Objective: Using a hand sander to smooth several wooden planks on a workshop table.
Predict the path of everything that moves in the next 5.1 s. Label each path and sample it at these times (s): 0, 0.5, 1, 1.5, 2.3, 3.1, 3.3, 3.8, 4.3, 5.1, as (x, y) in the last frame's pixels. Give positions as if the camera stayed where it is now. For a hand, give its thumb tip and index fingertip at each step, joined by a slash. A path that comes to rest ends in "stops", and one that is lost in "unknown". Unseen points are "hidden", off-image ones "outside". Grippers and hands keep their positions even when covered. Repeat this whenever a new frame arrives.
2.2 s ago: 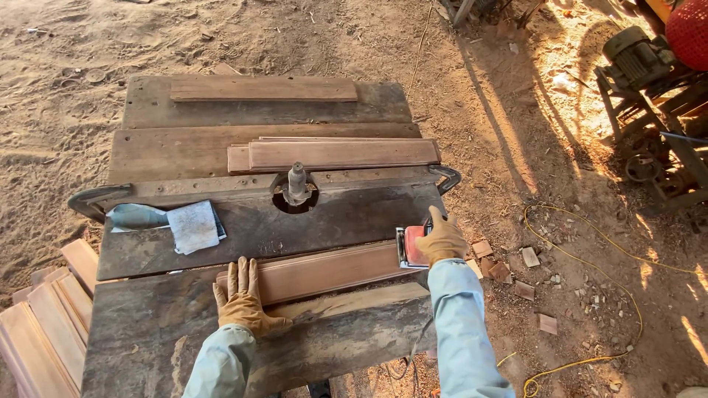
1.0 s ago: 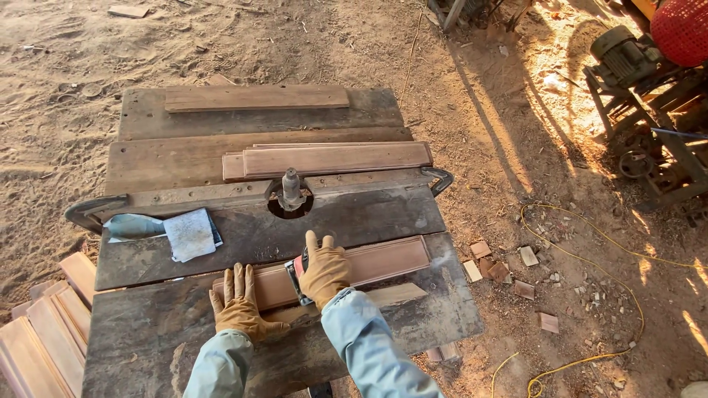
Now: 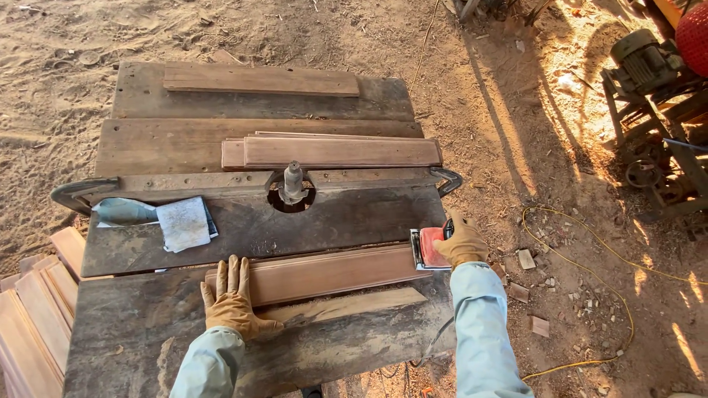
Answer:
red electric hand sander: (433, 248) (413, 254) (315, 276) (299, 273) (425, 253) (317, 272) (294, 277) (380, 266) (428, 252) (334, 256)
right hand: (436, 241)/(451, 210) (417, 252)/(429, 216) (311, 261)/(329, 230) (296, 262)/(311, 228) (431, 247)/(444, 216) (312, 254)/(330, 227) (289, 260)/(303, 232) (384, 262)/(396, 228) (431, 249)/(448, 215) (334, 245)/(342, 211)

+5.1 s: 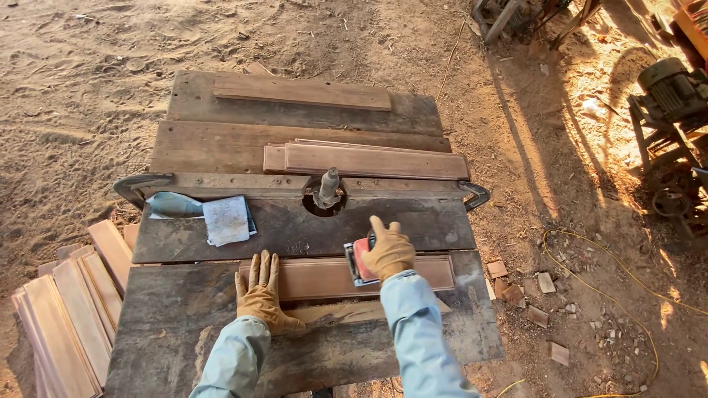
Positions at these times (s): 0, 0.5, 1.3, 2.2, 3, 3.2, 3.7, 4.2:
red electric hand sander: (365, 260) (331, 265) (434, 266) (313, 279) (427, 265) (443, 268) (359, 274) (284, 272)
left hand: (302, 330)/(273, 254) (303, 330)/(272, 255) (301, 327)/(272, 256) (299, 330)/(263, 256) (302, 327)/(268, 258) (301, 328)/(268, 258) (300, 327)/(253, 266) (299, 333)/(252, 268)
right hand: (365, 248)/(374, 217) (326, 249)/(342, 222) (438, 259)/(454, 229) (309, 259)/(323, 235) (433, 253)/(449, 227) (447, 259)/(465, 231) (356, 256)/(373, 230) (283, 263)/(294, 225)

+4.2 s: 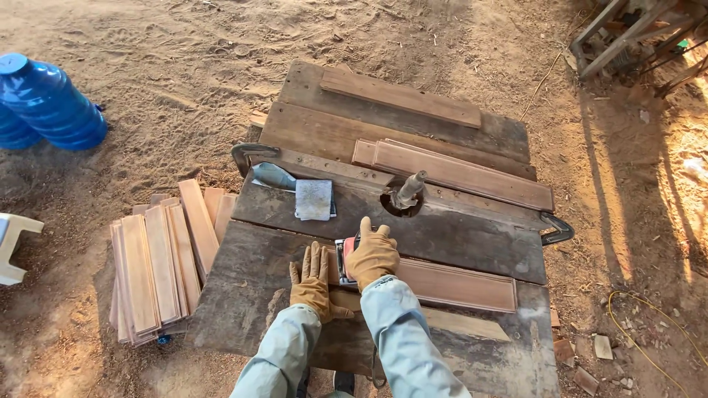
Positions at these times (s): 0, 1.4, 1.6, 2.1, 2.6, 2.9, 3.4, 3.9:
red electric hand sander: (353, 260) (409, 269) (453, 277) (505, 291) (452, 281) (391, 274) (376, 270) (477, 285)
right hand: (354, 252)/(370, 219) (410, 251)/(428, 241) (458, 261)/(478, 245) (509, 282)/(532, 259) (453, 273)/(474, 247) (393, 257)/(411, 236) (377, 250)/(395, 231) (483, 269)/(502, 254)

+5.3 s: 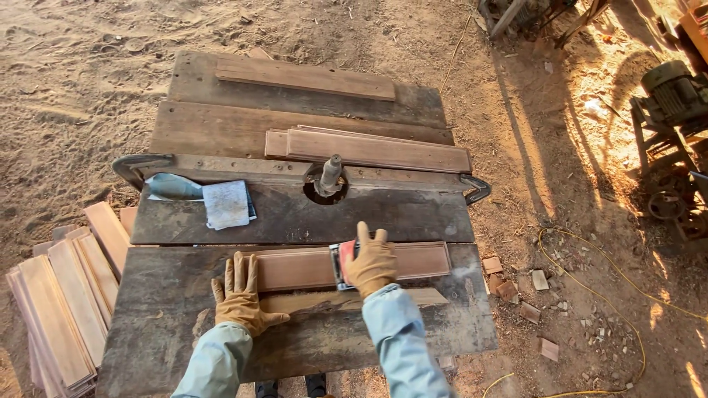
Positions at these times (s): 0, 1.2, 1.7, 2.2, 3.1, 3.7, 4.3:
red electric hand sander: (350, 264) (419, 256) (449, 257) (412, 255) (297, 269) (321, 262) (424, 258)
right hand: (349, 247)/(364, 224) (423, 244)/(437, 222) (452, 252)/(470, 222) (415, 248)/(429, 219) (294, 260)/(307, 225) (319, 246)/(336, 222) (428, 249)/(443, 224)

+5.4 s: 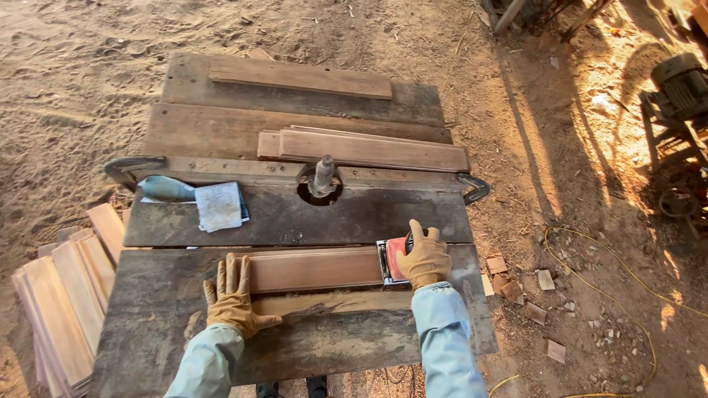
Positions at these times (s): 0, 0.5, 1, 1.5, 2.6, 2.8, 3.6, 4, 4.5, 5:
red electric hand sander: (397, 260) (318, 266) (275, 264) (369, 254) (439, 254) (406, 254) (281, 271) (332, 268) (433, 265) (451, 265)
right hand: (399, 251)/(413, 220) (314, 249)/(331, 224) (272, 248)/(286, 220) (369, 236)/(388, 220) (445, 241)/(459, 221) (408, 236)/(422, 221) (270, 280)/(277, 236) (329, 246)/(348, 228) (435, 258)/(453, 229) (455, 258)/(474, 230)

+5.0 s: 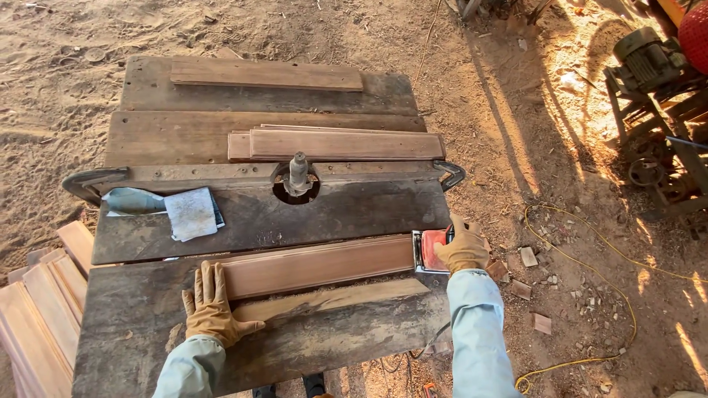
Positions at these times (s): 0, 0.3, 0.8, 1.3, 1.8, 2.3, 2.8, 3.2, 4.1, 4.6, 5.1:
red electric hand sander: (434, 250) (403, 253) (303, 270) (257, 276) (262, 274) (273, 272) (292, 267) (306, 266) (339, 261) (365, 257) (389, 253)
right hand: (436, 244)/(453, 214) (403, 244)/(418, 213) (297, 254)/(315, 226) (248, 267)/(265, 228) (256, 267)/(271, 226) (267, 264)/(281, 225) (286, 258)/(303, 221) (303, 259)/(318, 221) (338, 254)/(355, 218) (364, 250)/(382, 215) (388, 246)/(406, 212)

